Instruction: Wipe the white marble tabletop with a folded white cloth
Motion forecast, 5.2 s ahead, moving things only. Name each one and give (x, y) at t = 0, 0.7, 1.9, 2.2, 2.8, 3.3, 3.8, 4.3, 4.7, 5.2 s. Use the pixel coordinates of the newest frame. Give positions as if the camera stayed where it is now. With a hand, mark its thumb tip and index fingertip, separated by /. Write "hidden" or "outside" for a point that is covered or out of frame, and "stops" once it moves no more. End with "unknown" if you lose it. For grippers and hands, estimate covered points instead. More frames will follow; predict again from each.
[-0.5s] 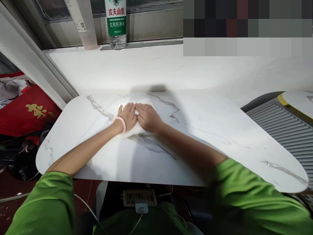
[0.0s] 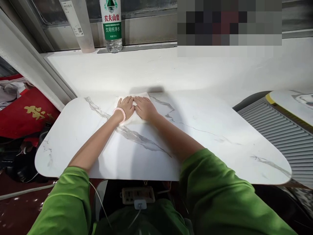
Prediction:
folded white cloth: (134, 108) (150, 142) (168, 152) (159, 116) (165, 123) (217, 151) (175, 103) (169, 141) (157, 139) (146, 109)
left hand: (132, 106)/(133, 98) (150, 137)/(149, 123) (169, 147)/(168, 131) (159, 112)/(159, 103) (165, 117)/(163, 108) (220, 147)/(212, 130) (178, 98)/(176, 92) (171, 137)/(168, 123) (157, 133)/(156, 122) (144, 105)/(145, 99)
right hand: (136, 106)/(133, 99) (154, 137)/(149, 124) (172, 148)/(164, 132) (163, 112)/(158, 105) (170, 118)/(166, 110) (225, 144)/(212, 134) (181, 98)/(175, 95) (174, 135)/(169, 124) (162, 132)/(155, 124) (148, 106)/(144, 102)

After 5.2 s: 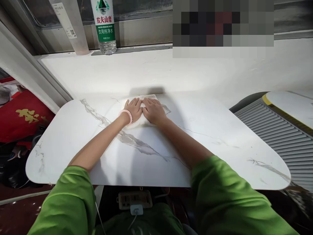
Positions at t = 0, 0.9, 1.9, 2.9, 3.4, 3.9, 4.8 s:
folded white cloth: (142, 111) (123, 115) (103, 129) (68, 163) (67, 128) (88, 114) (108, 114)
left hand: (140, 107)/(141, 101) (121, 110)/(123, 104) (102, 123)/(104, 117) (64, 156)/(70, 141) (64, 122)/(68, 115) (84, 110)/(87, 104) (106, 111)/(109, 103)
right hand: (144, 107)/(140, 103) (124, 113)/(122, 108) (103, 127)/(102, 120) (66, 160)/(69, 142) (67, 124)/(67, 117) (88, 110)/(86, 105) (109, 112)/(107, 105)

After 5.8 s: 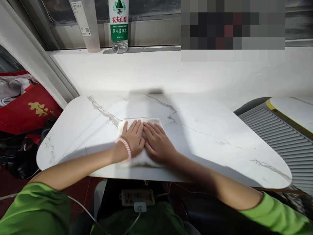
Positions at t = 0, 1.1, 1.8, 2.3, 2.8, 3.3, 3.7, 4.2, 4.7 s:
folded white cloth: (142, 142) (166, 156) (158, 110) (196, 150) (178, 108) (194, 127) (248, 162) (204, 109) (183, 112)
left hand: (140, 135)/(143, 123) (169, 152)/(165, 134) (158, 106)/(158, 99) (199, 146)/(191, 129) (180, 103)/(178, 97) (198, 122)/(193, 112) (254, 154)/(246, 138) (207, 103)/(204, 98) (185, 107)/(181, 100)
right hand: (144, 139)/(140, 126) (171, 152)/(162, 136) (161, 108)/(157, 101) (198, 147)/(189, 131) (183, 105)/(176, 100) (199, 126)/(192, 116) (254, 156)/(238, 142) (209, 104)/(203, 99) (188, 108)/(181, 102)

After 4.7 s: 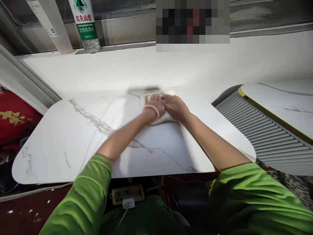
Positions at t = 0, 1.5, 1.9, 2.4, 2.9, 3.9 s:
folded white cloth: (162, 108) (140, 107) (139, 151) (126, 115) (122, 109) (99, 110)
left hand: (162, 103)/(160, 96) (139, 103)/(140, 96) (139, 144)/(142, 130) (124, 109)/(126, 102) (119, 107)/(120, 99) (96, 106)/(98, 100)
right hand: (165, 104)/(159, 99) (142, 103)/(140, 97) (140, 147)/(138, 133) (127, 111)/(125, 103) (123, 107)/(121, 100) (98, 107)/(98, 100)

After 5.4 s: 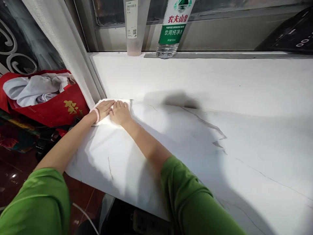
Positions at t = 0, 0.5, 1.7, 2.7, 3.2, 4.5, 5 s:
folded white cloth: (112, 112) (119, 131) (153, 129) (176, 120) (208, 184) (282, 213) (232, 132)
left hand: (111, 109)/(115, 103) (117, 127)/(120, 117) (153, 124)/(153, 115) (176, 114)/(176, 106) (211, 176)/(206, 153) (300, 212)/(276, 175) (241, 126)/(236, 116)
right hand: (111, 111)/(115, 103) (120, 130)/(120, 117) (157, 128)/(154, 117) (181, 117)/(176, 108) (215, 183)/(204, 157) (297, 215)/(288, 179) (242, 130)/(231, 117)

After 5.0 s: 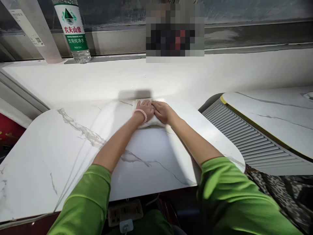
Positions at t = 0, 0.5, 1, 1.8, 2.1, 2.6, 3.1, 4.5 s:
folded white cloth: (152, 114) (173, 139) (204, 144) (165, 114) (158, 159) (146, 126) (138, 120) (118, 134)
left hand: (152, 108)/(151, 102) (176, 134)/(170, 122) (206, 134)/(199, 122) (166, 109)/(163, 103) (161, 154)/(157, 137) (144, 120)/(143, 111) (136, 116)/(136, 108) (116, 130)/(118, 120)
right hand: (154, 111)/(149, 103) (178, 136)/(169, 123) (208, 137)/(197, 124) (168, 111)/(164, 104) (162, 156)/(157, 139) (146, 121)/(141, 113) (139, 117)/(136, 109) (119, 132)/(118, 121)

